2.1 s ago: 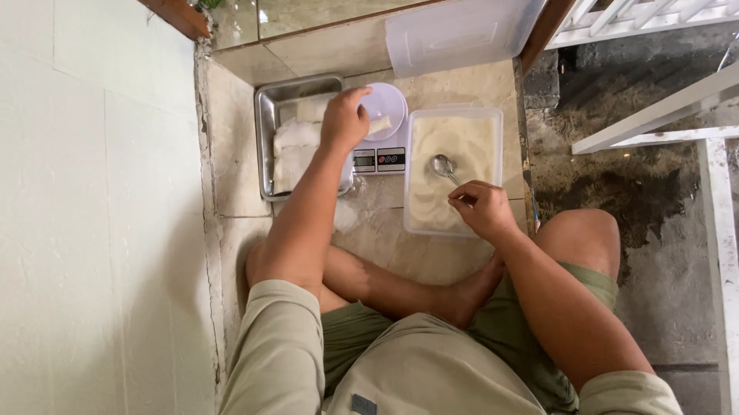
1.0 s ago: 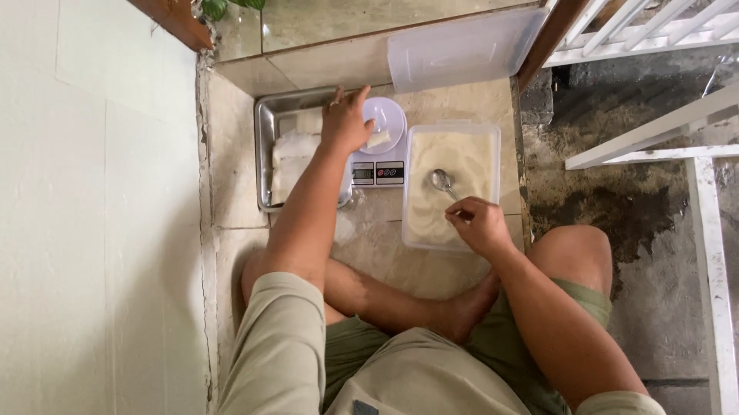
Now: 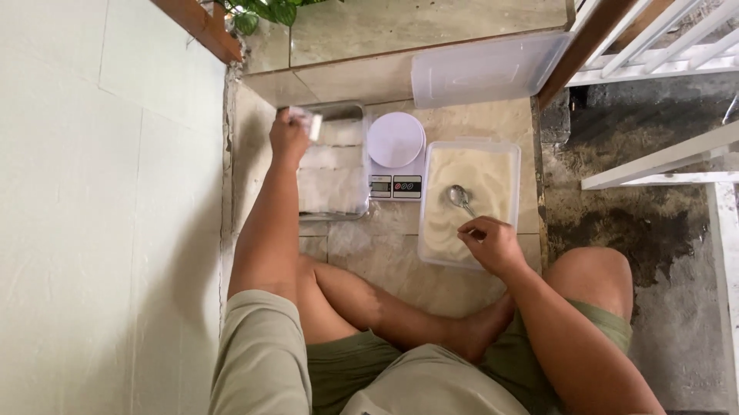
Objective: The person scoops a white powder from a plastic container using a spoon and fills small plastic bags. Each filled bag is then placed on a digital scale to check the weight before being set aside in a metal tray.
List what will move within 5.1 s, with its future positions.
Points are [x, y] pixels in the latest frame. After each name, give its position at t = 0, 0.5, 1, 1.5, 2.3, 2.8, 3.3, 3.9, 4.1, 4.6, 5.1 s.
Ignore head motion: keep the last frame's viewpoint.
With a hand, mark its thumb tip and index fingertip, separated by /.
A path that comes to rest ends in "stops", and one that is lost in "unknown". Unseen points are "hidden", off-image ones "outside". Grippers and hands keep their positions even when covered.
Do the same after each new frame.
small plastic bag of powder: hidden hidden hidden hidden [383, 226] [383, 228] [385, 232] [433, 250] [455, 239] [461, 248] [461, 247]
clear plastic container of powder: [469, 203] [469, 203] [469, 203] [469, 203] [472, 209] [468, 215] [470, 224] stops
left hand: [302, 121]/[299, 114] [313, 128]/[317, 124] [323, 139]/[319, 139] [402, 242]/[397, 222] [387, 228]/[390, 220] [383, 228]/[386, 223] [391, 223]/[388, 219] [448, 260]/[436, 236] [464, 250]/[457, 228] [460, 252]/[457, 242] [457, 248]/[456, 238]
right hand: [464, 235]/[463, 231] [463, 235]/[461, 230] [461, 236]/[459, 232] [457, 239]/[456, 231] [438, 273]/[440, 264] [434, 273]/[439, 271] [434, 262]/[440, 236] [464, 242]/[472, 230] [464, 247]/[469, 243] [471, 245]/[474, 243] [455, 254]/[461, 248]

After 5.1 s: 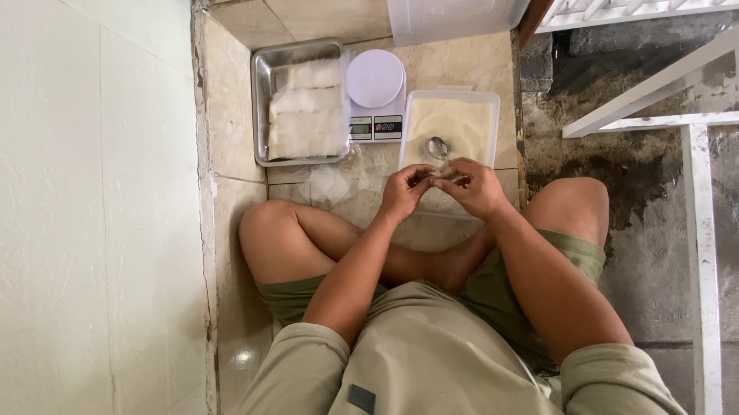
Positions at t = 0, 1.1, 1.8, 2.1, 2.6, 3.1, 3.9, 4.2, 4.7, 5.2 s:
small plastic bag of powder: [440, 178] [426, 187] stops
left hand: [436, 178]/[435, 169] [439, 194]/[438, 162] [441, 191]/[439, 165] [435, 191]/[437, 168] [437, 191]/[434, 176] [443, 186]/[431, 177] stops
right hand: [435, 183]/[441, 178] [434, 188]/[433, 186] [431, 187]/[436, 190] [433, 190]/[438, 192] [426, 192]/[433, 191] [464, 172]/[469, 170] [466, 181]/[473, 185] [462, 178]/[466, 181] [467, 181]/[473, 186] [459, 164]/[463, 162]

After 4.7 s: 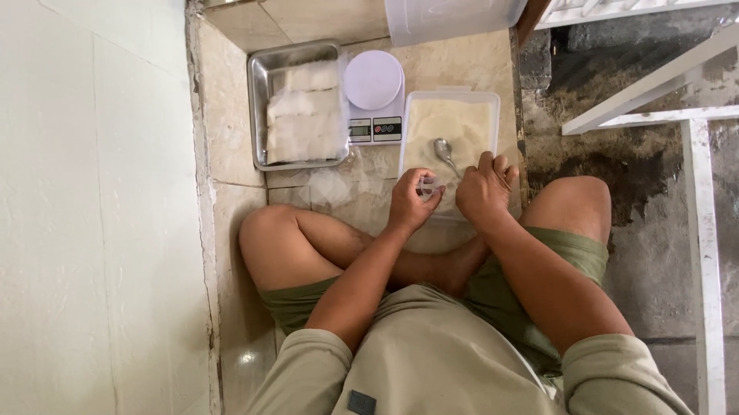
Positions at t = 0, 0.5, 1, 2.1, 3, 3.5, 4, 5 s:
small plastic bag of powder: [427, 188] [428, 188] [428, 188] [428, 184] [430, 182] [419, 175] [416, 152] [435, 132]
metal spoon: [453, 165] [453, 154] [468, 150] [477, 153] [451, 174] [463, 143] [447, 153] [448, 156]
left hand: [443, 188]/[432, 177] [442, 189]/[432, 178] [441, 189]/[430, 178] [442, 185]/[430, 176] [444, 189]/[429, 173] [433, 180]/[421, 161] [401, 144]/[407, 139] [432, 126]/[433, 120]
right hand: [467, 182]/[473, 187] [459, 165]/[463, 163] [476, 149]/[471, 146] [538, 141]/[515, 143] [465, 172]/[454, 172] [485, 153]/[481, 151] [449, 172]/[453, 162] [437, 121]/[444, 111]

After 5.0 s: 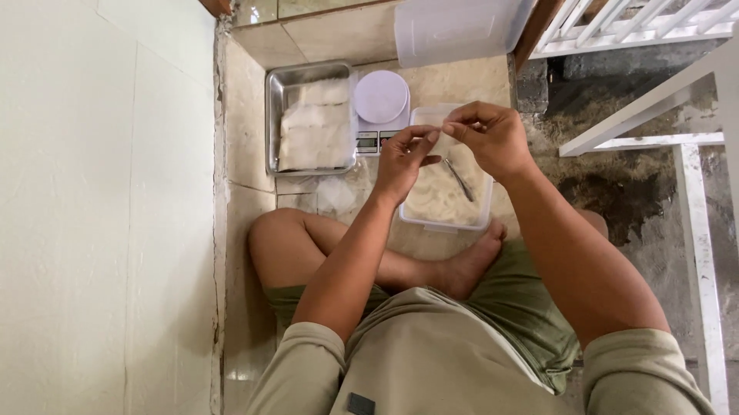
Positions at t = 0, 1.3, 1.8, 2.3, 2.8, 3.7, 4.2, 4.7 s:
small plastic bag of powder: [439, 137] [449, 113] [449, 114] [453, 116] [411, 113] [384, 105] stops
left hand: [436, 132]/[437, 127] [436, 106]/[432, 102] [436, 110]/[430, 107] [431, 99]/[432, 99] [407, 98]/[404, 95] [366, 90]/[373, 76] [371, 85]/[377, 74] [374, 88]/[377, 83]
right hand: [441, 128]/[447, 119] [469, 102]/[471, 98] [462, 105]/[465, 96] [465, 107]/[469, 100] [451, 160]/[453, 152] [444, 190]/[442, 186] stops

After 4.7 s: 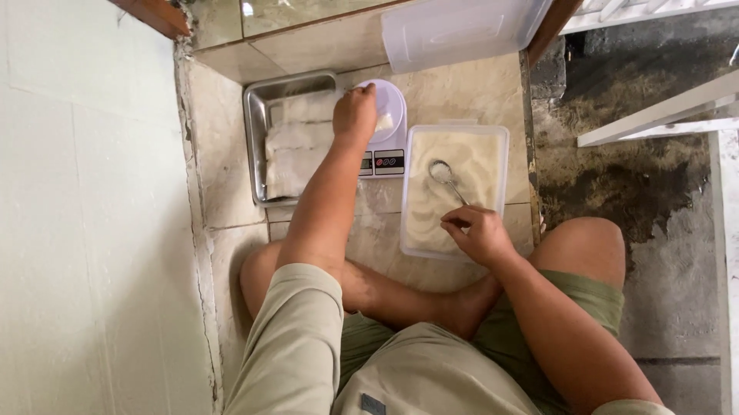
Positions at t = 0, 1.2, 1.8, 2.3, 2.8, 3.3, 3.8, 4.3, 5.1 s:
small plastic bag of powder: [382, 120] [415, 214] [413, 215] [410, 214] [412, 214] [414, 214] [412, 211] [413, 213] [427, 217]
left hand: [366, 101]/[370, 94] [439, 230]/[427, 194] [425, 226]/[422, 214] [419, 223]/[418, 213] [416, 225]/[417, 216] [418, 221]/[416, 215] [418, 223]/[417, 216] [421, 223]/[422, 211] [439, 226]/[431, 207]
right hand: [448, 225]/[446, 219] [422, 210]/[424, 203] [450, 219]/[449, 212] [448, 213]/[447, 207] [447, 227]/[446, 220] [449, 227]/[448, 219] [449, 215]/[449, 207] [449, 218]/[449, 212] [437, 209]/[443, 182]

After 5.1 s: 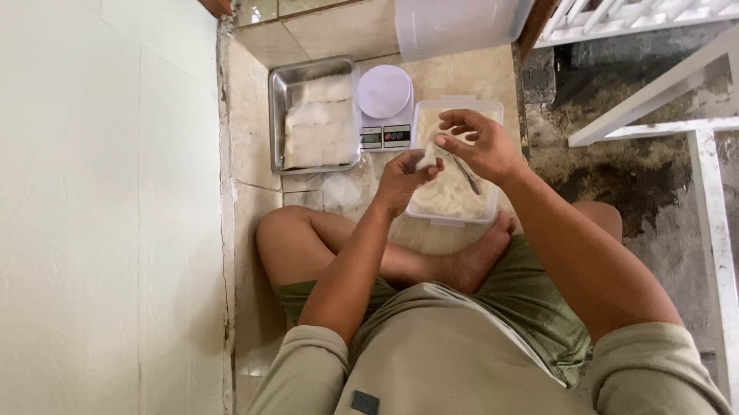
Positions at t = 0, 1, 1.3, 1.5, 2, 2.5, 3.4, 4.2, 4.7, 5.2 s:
small plastic bag of powder: [428, 158] [426, 174] [424, 183] [424, 183] [426, 183] [426, 178] [433, 141] [441, 143] stops
metal spoon: [464, 171] [450, 152] [444, 151] [447, 139] [457, 150] [463, 171] [468, 188] stops
left hand: [439, 168]/[431, 154] [440, 172]/[436, 168] [440, 184]/[436, 180] [443, 184]/[438, 179] [444, 183]/[440, 180] [446, 176]/[443, 173] [439, 139]/[436, 135] [442, 138]/[437, 137] [432, 134]/[431, 130] [427, 130]/[430, 128]
right hand: [437, 140]/[442, 120] [467, 167]/[470, 177] [446, 156]/[461, 160] [456, 155]/[460, 157] [471, 165]/[470, 167] [466, 171]/[474, 173] [446, 129]/[447, 119] [447, 142]/[449, 136] [456, 135]/[457, 131] [454, 135]/[457, 129]

